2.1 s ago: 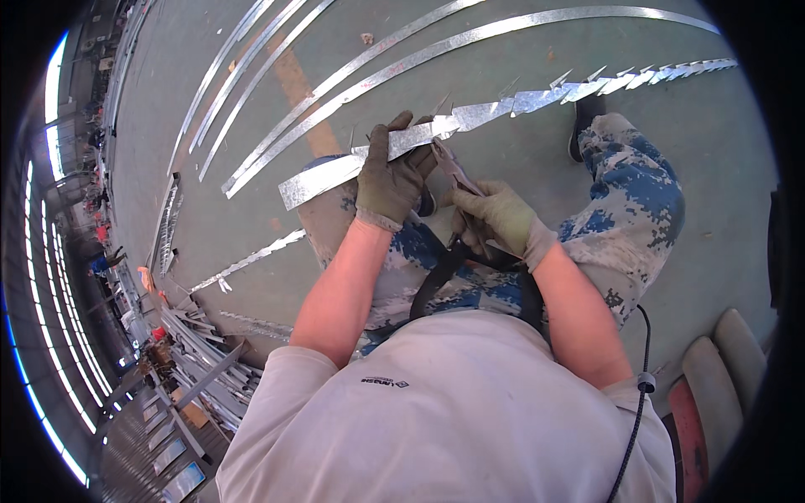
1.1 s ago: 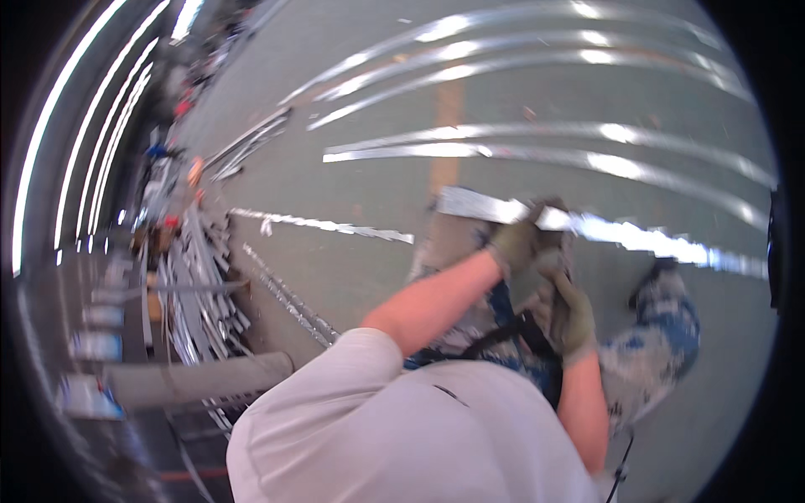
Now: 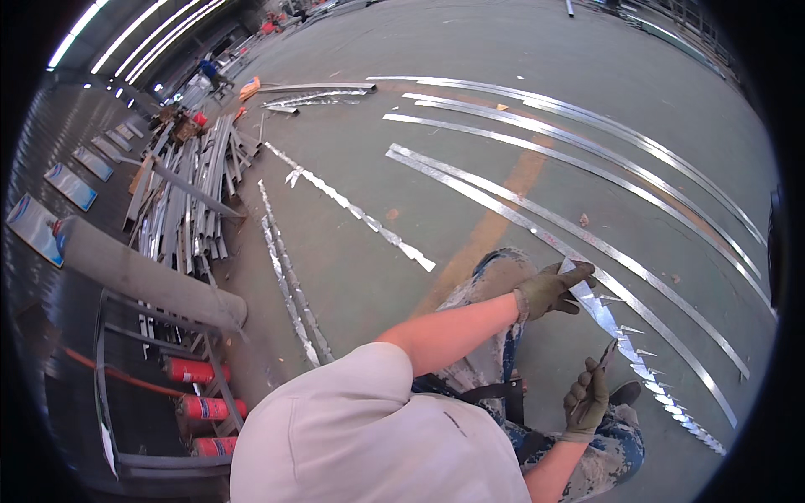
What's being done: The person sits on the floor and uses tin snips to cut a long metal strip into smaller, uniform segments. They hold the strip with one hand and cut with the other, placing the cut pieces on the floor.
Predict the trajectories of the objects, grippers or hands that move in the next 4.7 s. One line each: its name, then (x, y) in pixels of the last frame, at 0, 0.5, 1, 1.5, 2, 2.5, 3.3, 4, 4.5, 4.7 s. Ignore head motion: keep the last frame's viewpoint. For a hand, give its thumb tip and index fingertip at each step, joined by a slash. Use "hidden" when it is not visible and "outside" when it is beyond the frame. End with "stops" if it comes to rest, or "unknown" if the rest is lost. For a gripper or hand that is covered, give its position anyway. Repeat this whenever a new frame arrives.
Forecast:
metal snips: (600, 367) (597, 375) (563, 356) (567, 353) (571, 353) (574, 355) (579, 363) (583, 360) (564, 369) (559, 361)
left hand: (583, 270)/(590, 275) (586, 312)/(590, 302) (581, 273)/(587, 282) (581, 277)/(586, 283) (579, 282)/(585, 285) (580, 283)/(587, 286) (589, 278)/(594, 294) (594, 289)/(598, 296) (586, 293)/(590, 301) (583, 294)/(585, 301)
right hand: (603, 372)/(591, 362) (599, 371)/(588, 358) (553, 359)/(547, 355) (559, 350)/(552, 351) (558, 349)/(552, 348) (552, 357)/(554, 359) (567, 366)/(572, 370) (567, 370)/(575, 370) (555, 369)/(557, 369) (551, 360)/(545, 358)

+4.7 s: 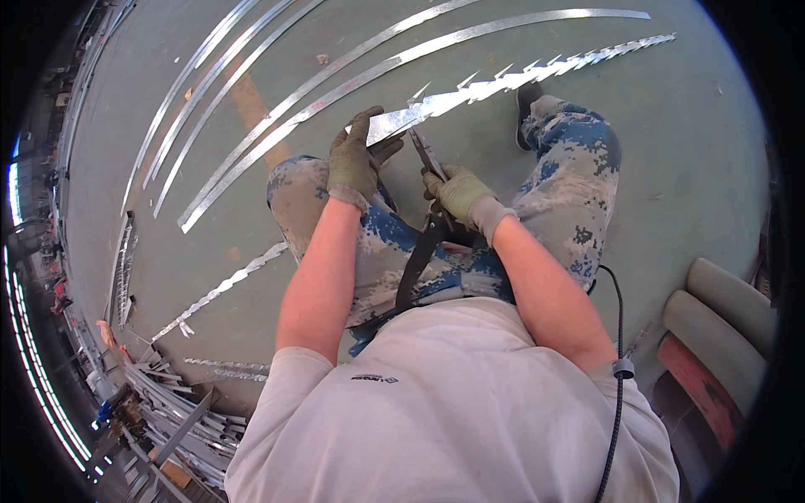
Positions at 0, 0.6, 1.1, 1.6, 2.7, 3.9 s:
notched metal strip with spikes: (475, 91) (474, 95) (470, 96) (467, 95) (468, 99) (466, 111)
metal snips: (433, 166) (428, 168) (428, 167) (421, 165) (425, 169) (496, 119)
left hand: (364, 114)/(378, 111) (356, 118)/(376, 116) (350, 124)/(371, 121) (344, 127)/(364, 124) (349, 129)/(365, 127) (320, 164)/(340, 153)
right hand: (425, 176)/(422, 178) (416, 173)/(416, 187) (419, 176)/(414, 188) (418, 169)/(403, 182) (417, 171)/(407, 188) (500, 108)/(491, 107)

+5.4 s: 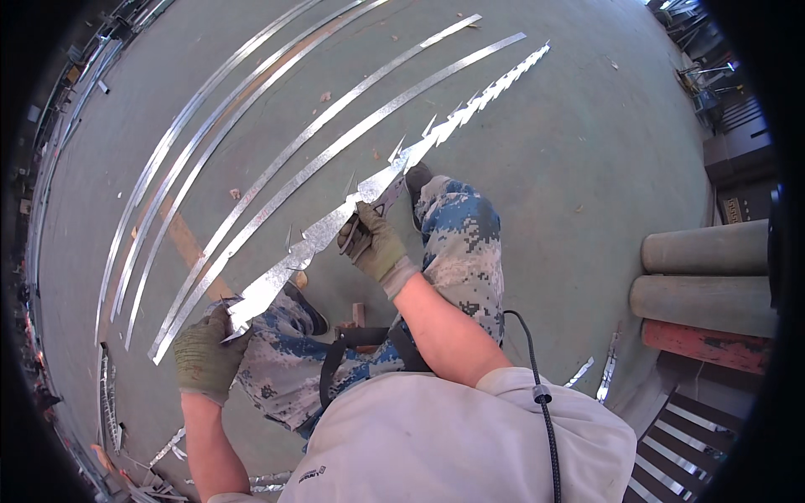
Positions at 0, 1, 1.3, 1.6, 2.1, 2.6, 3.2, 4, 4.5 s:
notched metal strip with spikes: (371, 189) hidden hidden outside hidden outside outside outside outside
metal snips: (375, 211) (136, 119) (35, 320) (65, 431) (108, 487) (171, 470) (177, 423) (165, 375) (151, 320)
left hand: (246, 333)/(228, 308) (194, 363)/(192, 361) (192, 420)/(190, 412) (231, 457)/(227, 452) (273, 472)/(266, 472) (298, 455)/(298, 449) (227, 439)/(229, 435) (171, 389)/(169, 382) (159, 352)/(149, 349)
right hand: (362, 204)/(359, 208) (139, 166)/(135, 158) (49, 338)/(58, 333) (86, 450)/(92, 440) (132, 499)/(135, 494) (184, 479)/(187, 476) (193, 433)/(197, 429) (176, 388)/(178, 386) (164, 337)/(165, 329)

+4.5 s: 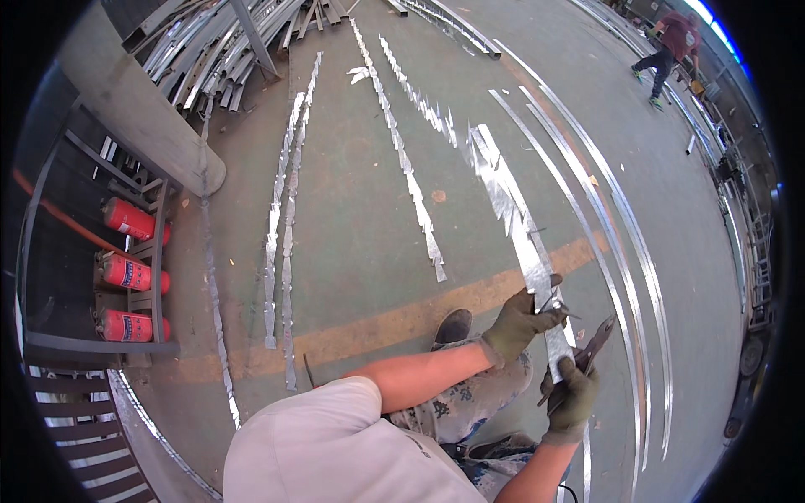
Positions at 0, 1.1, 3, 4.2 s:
notched metal strip with spikes: (484, 170) (414, 152) (405, 157) (405, 157)
metal snips: (587, 355) (525, 269) (550, 323) (580, 472)
left hand: (554, 313)/(556, 278) (449, 230)/(444, 226) (376, 374)/(373, 373) (382, 337)/(383, 333)
right hand: (568, 358)/(568, 348) (508, 265)/(505, 267) (547, 307)/(543, 304) (584, 462)/(589, 454)

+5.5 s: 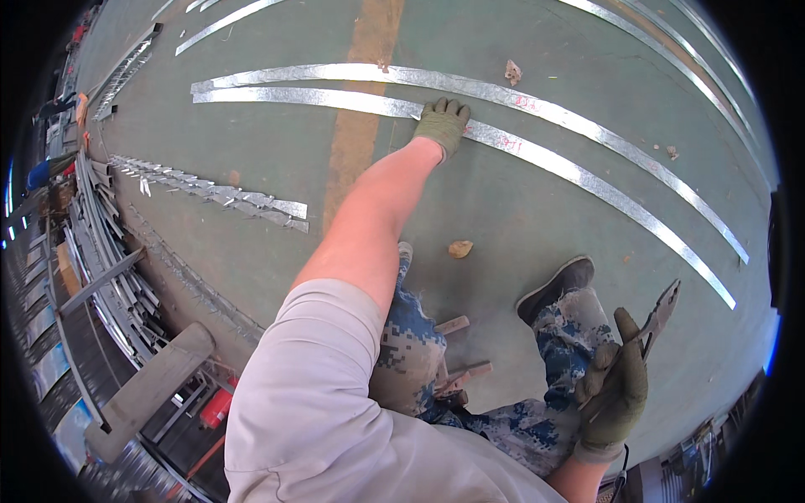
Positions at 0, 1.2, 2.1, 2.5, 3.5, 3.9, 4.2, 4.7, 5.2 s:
metal snips: (646, 332) (636, 327) (674, 349) (658, 347) (650, 346) (651, 346) (654, 349) stops
flat metal strip with red writing: (484, 132) (487, 134) (625, 379) (586, 431) (576, 419) (576, 426) (581, 431) (586, 445) (582, 447)
left hand: (454, 134)/(462, 109) (462, 133)/(476, 119) (498, 450)/(515, 416) (424, 356)/(457, 316) (438, 298)/(448, 278) (424, 315)/(449, 287) (382, 344)/(462, 276) (297, 368)/(462, 305) (324, 351)/(452, 318)
right hand: (638, 344)/(621, 314) (620, 340)/(606, 312) (664, 349)/(667, 315) (639, 348)/(637, 317) (623, 342)/(624, 316) (624, 342)/(624, 317) (642, 345)/(637, 317) (648, 349)/(637, 322) (641, 353)/(629, 327)

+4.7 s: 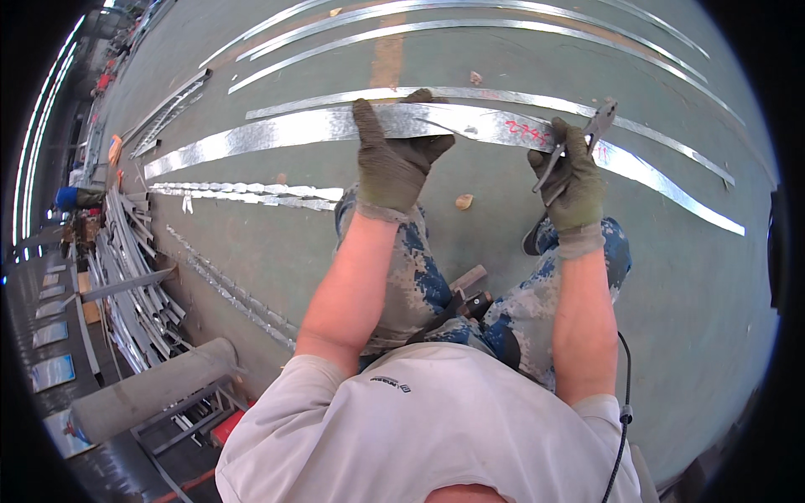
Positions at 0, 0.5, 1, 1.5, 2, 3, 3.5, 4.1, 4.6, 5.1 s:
metal snips: (586, 138) (587, 136) (593, 140) (593, 144) (590, 148) (597, 147) (594, 149) (581, 150) (594, 148) (598, 164)
flat metal strip with red writing: (527, 131) (523, 136) (533, 140) (534, 140) (534, 139) (544, 142) (542, 144) (540, 144) (553, 147) (561, 149)
left hand: (349, 105)/(421, 95) (362, 102)/(419, 102) (382, 102)/(430, 102) (383, 101)/(433, 102) (385, 107)/(446, 103) (417, 105)/(451, 105) (420, 106)/(450, 106) (408, 111)/(435, 104) (426, 119)/(442, 107) (468, 134)/(471, 118)
right hand: (574, 133)/(557, 125) (569, 134)/(551, 128) (577, 139)/(557, 132) (583, 139)/(560, 134) (587, 140)/(568, 134) (591, 141)/(572, 135) (585, 140)/(564, 136) (568, 135)/(552, 135) (580, 137)/(565, 135) (598, 147)/(584, 139)

